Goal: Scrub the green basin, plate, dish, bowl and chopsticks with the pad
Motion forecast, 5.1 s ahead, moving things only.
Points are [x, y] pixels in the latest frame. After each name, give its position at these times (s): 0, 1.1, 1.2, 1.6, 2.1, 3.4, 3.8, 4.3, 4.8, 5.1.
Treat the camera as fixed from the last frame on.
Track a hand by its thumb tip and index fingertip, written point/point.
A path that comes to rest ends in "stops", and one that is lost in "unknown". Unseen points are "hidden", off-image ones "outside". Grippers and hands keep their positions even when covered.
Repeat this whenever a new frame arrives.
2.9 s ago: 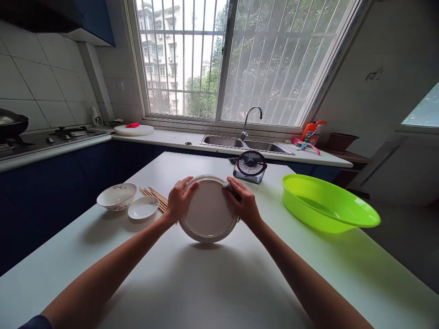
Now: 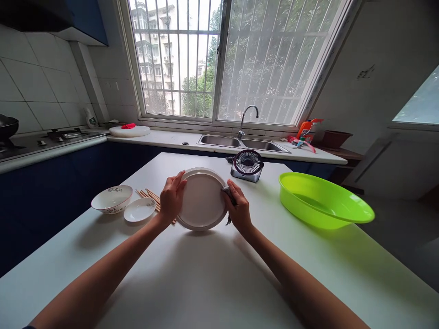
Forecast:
gray scouring pad: [228, 194] [233, 197] [234, 196] [232, 189] [229, 188] [227, 201] [232, 196] [230, 188] [231, 195] [228, 203]
left hand: [184, 180]/[184, 171] [186, 181]/[184, 175] [187, 181]/[185, 174] [193, 182]/[189, 170] [188, 182]/[187, 171] [180, 181]/[177, 176] [186, 180]/[180, 178] [188, 182]/[187, 178] [186, 180]/[182, 179] [184, 180]/[179, 180]
right hand: [224, 193]/[225, 179] [227, 195]/[227, 182] [228, 194]/[228, 180] [229, 193]/[226, 176] [226, 191]/[226, 173] [223, 200]/[226, 187] [226, 195]/[225, 181] [227, 193]/[225, 174] [226, 195]/[230, 180] [223, 201]/[228, 187]

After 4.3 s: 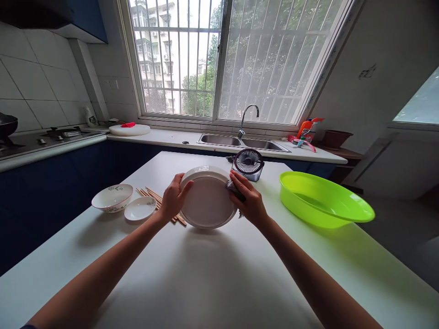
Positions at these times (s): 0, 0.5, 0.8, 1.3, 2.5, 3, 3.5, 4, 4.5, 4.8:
large white plate: [208, 198] [205, 196] [204, 196] [202, 196] [200, 204] [200, 209] [200, 209] [201, 208] [201, 212] [201, 213]
gray scouring pad: [233, 187] [234, 194] [231, 202] [230, 201] [217, 211] [214, 215] [217, 210] [219, 208] [217, 213] [216, 215]
left hand: [192, 180]/[189, 177] [189, 179]/[185, 178] [186, 179]/[182, 179] [188, 177]/[182, 180] [187, 184]/[184, 179] [185, 191]/[183, 190] [187, 195]/[182, 191] [188, 224]/[182, 188] [186, 228]/[181, 196] [186, 231]/[182, 198]
right hand: [230, 192]/[229, 173] [229, 194]/[232, 179] [226, 200]/[231, 186] [226, 199]/[230, 186] [214, 213]/[210, 200] [208, 229]/[205, 206] [209, 235]/[205, 213] [213, 233]/[211, 210] [216, 236]/[209, 213] [219, 221]/[208, 212]

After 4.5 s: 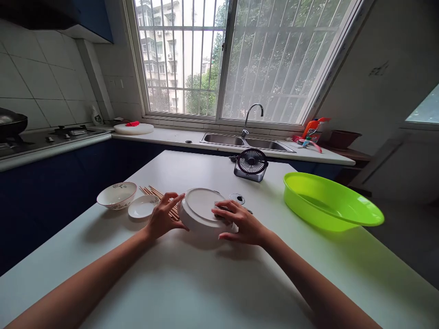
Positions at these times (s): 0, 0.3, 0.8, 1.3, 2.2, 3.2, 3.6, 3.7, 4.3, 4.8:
gray scouring pad: [220, 213] [219, 215] [222, 204] [197, 194] [202, 194] [207, 197] [198, 211] [198, 213] [216, 200] [203, 217]
left hand: [189, 227]/[185, 195] [188, 230]/[186, 197] [187, 230]/[186, 202] [187, 227]/[184, 205] [188, 228]/[185, 205] [189, 228]/[186, 205] [190, 229]/[190, 204] stops
right hand: [219, 236]/[212, 212] [222, 221]/[211, 211] [220, 206]/[212, 195] [199, 193]/[192, 194] [202, 194]/[198, 198] [208, 196]/[203, 201] [197, 208]/[188, 211] [196, 211]/[186, 213] [217, 199]/[211, 204] [203, 218]/[195, 221]

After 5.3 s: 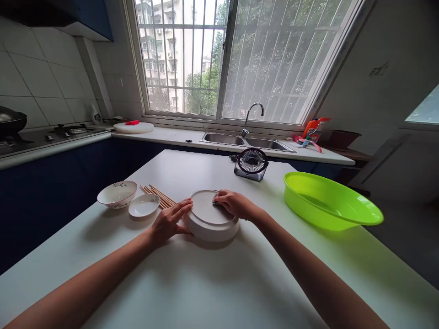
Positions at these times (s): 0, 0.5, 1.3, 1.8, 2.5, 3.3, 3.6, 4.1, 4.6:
large white plate: [211, 215] [211, 216] [212, 216] [210, 217] [211, 218] [211, 219] [212, 217] [214, 217] [206, 203]
gray scouring pad: [218, 203] [214, 214] [223, 206] [215, 220] [228, 212] [231, 212] [228, 201] [238, 218] [244, 212]
left hand: [194, 232]/[195, 206] [195, 235]/[198, 211] [196, 236]/[198, 212] [196, 239]/[197, 214] [195, 240]/[199, 215] [196, 241]/[199, 216] [196, 239]/[199, 214] [197, 237]/[199, 212] [192, 216]/[187, 197]
right hand: [217, 202]/[212, 208] [214, 212]/[207, 218] [223, 204]/[217, 209] [217, 225]/[209, 229] [230, 208]/[223, 216] [235, 210]/[227, 217] [230, 203]/[221, 204] [240, 217]/[229, 215] [254, 221]/[242, 213]

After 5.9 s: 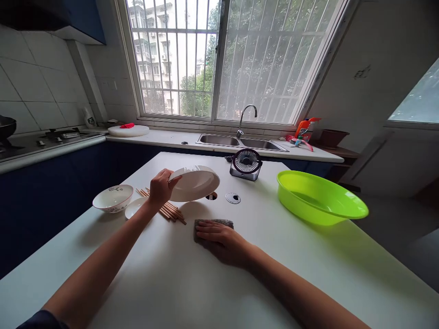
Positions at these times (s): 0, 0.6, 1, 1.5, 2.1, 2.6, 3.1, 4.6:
large white plate: [193, 184] [200, 186] [213, 191] [248, 200] [267, 202] [269, 202] [274, 204] [276, 205]
green plastic basin: [320, 197] [320, 197] [320, 197] [320, 197] [320, 197] [320, 197] [331, 201] [345, 205]
left hand: [179, 174]/[175, 179] [174, 166]/[179, 182] [186, 176]/[195, 186] [228, 188]/[233, 197] [258, 201]/[253, 202] [261, 204]/[256, 204] [264, 206]/[252, 199] [265, 208]/[262, 203]
right hand: [204, 244]/[192, 237] [211, 230]/[201, 222] [234, 224]/[220, 217] [278, 227]/[265, 222] [299, 227]/[285, 223] [316, 210]/[307, 197] [336, 213]/[317, 208] [335, 216]/[329, 216]

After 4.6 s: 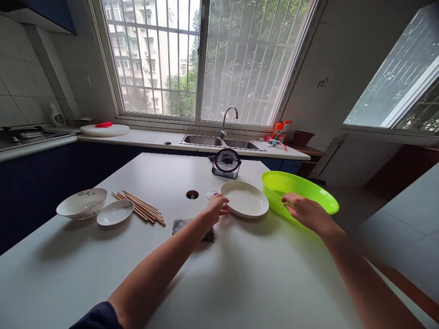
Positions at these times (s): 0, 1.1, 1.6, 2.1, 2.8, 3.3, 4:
green plastic basin: [299, 196] [285, 197] stops
small white dish: [115, 213] [115, 213] [115, 214] [112, 216] [142, 205] [174, 204] [178, 208]
left hand: [231, 202]/[229, 198] [121, 182]/[125, 183] [109, 205]/[113, 204] unknown
right hand: [287, 205]/[283, 205] [187, 216]/[183, 220] [118, 222]/[112, 222] [110, 217]/[110, 223] [140, 208]/[139, 210] [176, 214]/[170, 214] [184, 216]/[177, 213]

